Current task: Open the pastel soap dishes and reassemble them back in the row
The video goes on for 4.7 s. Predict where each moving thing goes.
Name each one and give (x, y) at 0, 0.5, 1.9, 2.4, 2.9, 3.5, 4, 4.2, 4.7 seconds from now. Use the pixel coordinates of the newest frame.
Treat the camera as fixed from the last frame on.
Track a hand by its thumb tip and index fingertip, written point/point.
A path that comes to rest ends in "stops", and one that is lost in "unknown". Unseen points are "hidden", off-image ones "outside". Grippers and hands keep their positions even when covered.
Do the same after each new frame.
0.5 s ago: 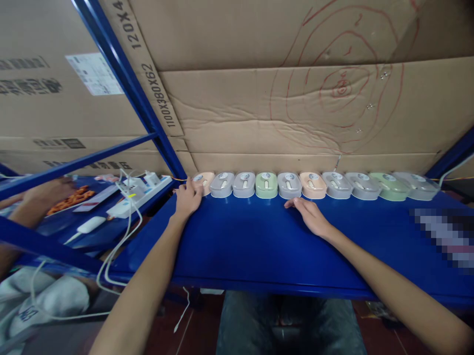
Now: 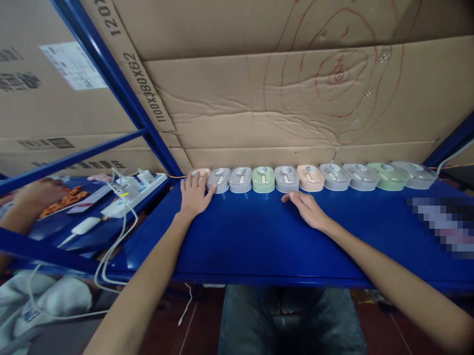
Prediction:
grey slotted soap dish tray: (414, 176) (414, 176) hidden hidden (403, 155) (274, 213) stops
clear soap dish lid with sticker: (416, 171) (416, 171) hidden hidden (401, 149) (273, 207) stops
left hand: (215, 186)/(206, 173) (216, 187)/(209, 173) (216, 186)/(209, 174) (215, 187)/(209, 174) (221, 180)/(214, 166) (277, 225)/(281, 194) (277, 230)/(281, 194) stops

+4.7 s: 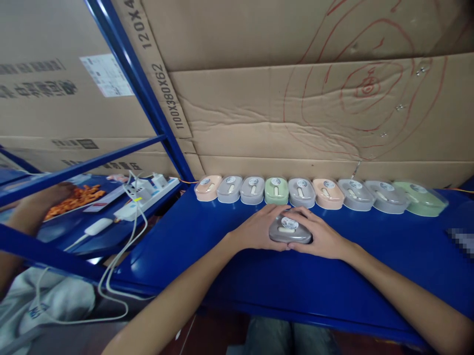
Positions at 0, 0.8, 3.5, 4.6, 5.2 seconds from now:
clear soap dish lid with sticker: (290, 226) (291, 228) (291, 224) (335, 222) (339, 227)
right hand: (290, 246)/(282, 215) (291, 246)/(283, 215) (292, 249)/(283, 215) (339, 238)/(326, 209) (295, 246)/(286, 211)

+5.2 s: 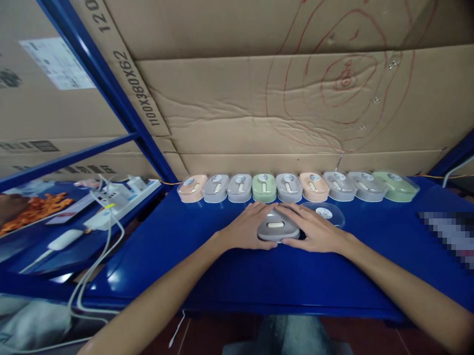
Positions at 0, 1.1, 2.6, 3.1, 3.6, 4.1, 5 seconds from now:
grey slotted soap dish tray: (277, 226) (278, 222) (307, 205) (308, 207) (308, 207) (308, 207) (284, 217)
white soap dish base: (277, 240) (278, 237) (272, 218) (272, 218) (271, 219) (272, 218) (281, 234)
left hand: (278, 248)/(281, 204) (280, 246)/(278, 198) (270, 237)/(272, 198) (270, 237)/(273, 200) (270, 237)/(273, 200) (267, 238)/(269, 195) (278, 244)/(271, 192)
right hand: (284, 241)/(274, 206) (287, 238)/(277, 217) (312, 211)/(304, 194) (314, 219)/(304, 194) (311, 223)/(303, 190) (310, 222)/(302, 193) (290, 234)/(281, 216)

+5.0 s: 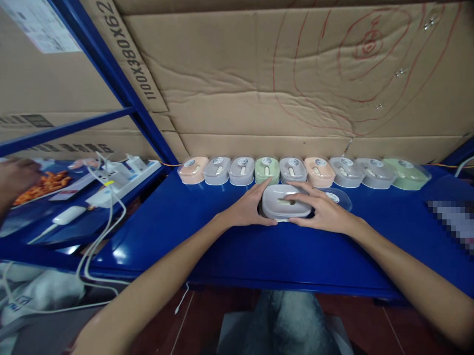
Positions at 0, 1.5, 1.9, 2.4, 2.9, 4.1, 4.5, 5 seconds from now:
clear soap dish lid with sticker: (334, 199) (334, 199) (334, 199) (334, 199) (334, 199) (334, 199) (334, 199) (324, 199)
left hand: (279, 228)/(274, 176) (279, 226)/(280, 185) (279, 226)/(278, 183) (280, 227)/(279, 183) (280, 226)/(280, 186) stops
right hand: (291, 218)/(284, 201) (289, 221)/(279, 204) (290, 219)/(280, 203) (290, 217)/(280, 202) (290, 218)/(282, 203) (289, 222)/(283, 204) (292, 222)/(284, 198) (317, 212)/(309, 191)

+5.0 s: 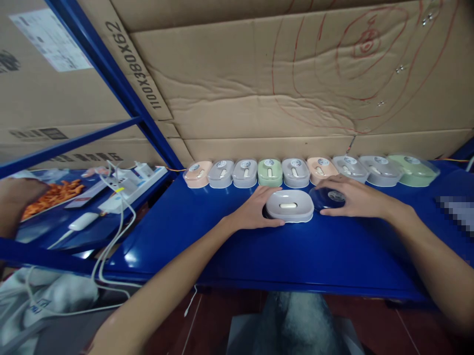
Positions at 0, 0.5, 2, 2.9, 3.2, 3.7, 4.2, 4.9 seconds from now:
clear soap dish lid with sticker: (328, 198) (330, 190) (291, 203) (291, 203) (292, 204) (294, 204) stops
left hand: (286, 227)/(286, 190) (285, 226)/(285, 188) (294, 229)/(288, 183) (293, 227)/(290, 188) (294, 228)/(289, 189) (293, 229)/(288, 189) (294, 229)/(286, 185) (293, 229)/(296, 190)
right hand: (322, 212)/(313, 191) (322, 201)/(315, 183) (288, 218)/(279, 196) (287, 221)/(278, 199) (289, 216)/(280, 198) (296, 198)/(290, 190) (300, 193)/(292, 190) (304, 189)/(294, 190)

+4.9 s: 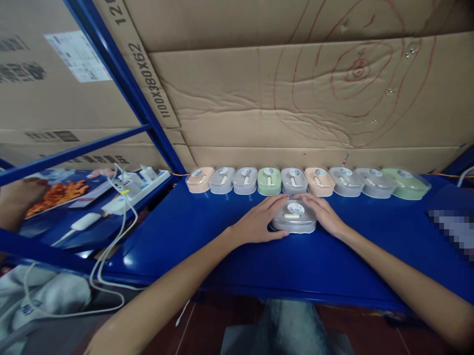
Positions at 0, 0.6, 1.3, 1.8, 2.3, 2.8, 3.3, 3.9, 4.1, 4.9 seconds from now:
grey slotted soap dish tray: (293, 217) (293, 216) (274, 208) (233, 217) (181, 215) (175, 210) (174, 210) (168, 216) stops
clear soap dish lid with sticker: (294, 211) (293, 210) (274, 203) (233, 213) (181, 210) (175, 205) (174, 205) (167, 210) stops
white soap dish base: (295, 231) (295, 229) (278, 219) hidden hidden hidden hidden (169, 231) stops
green soap dish: (407, 184) (407, 184) (407, 184) (407, 184) (401, 185) (406, 186) (411, 179) (288, 218) (284, 224) (283, 221)
clear soap dish lid with sticker: (406, 177) (406, 177) (406, 177) (403, 178) (401, 178) (405, 179) (412, 172) (287, 211) (284, 217) (296, 209)
left hand: (290, 236)/(293, 198) (287, 232)/(298, 212) (279, 215)/(283, 200) (234, 224)/(239, 204) (187, 221)/(182, 202) (184, 214)/(177, 199) (183, 215)/(174, 201) (273, 228)/(272, 189) (283, 242)/(289, 201) (282, 241)/(282, 192)
right hand: (301, 198)/(292, 199) (307, 193)/(296, 197) (306, 194)/(296, 196) (373, 169)/(381, 151) (399, 177)/(405, 174) (397, 181)/(407, 175) (403, 181)/(423, 170) (300, 231)/(283, 202) (295, 237)/(276, 209) (296, 224)/(290, 197)

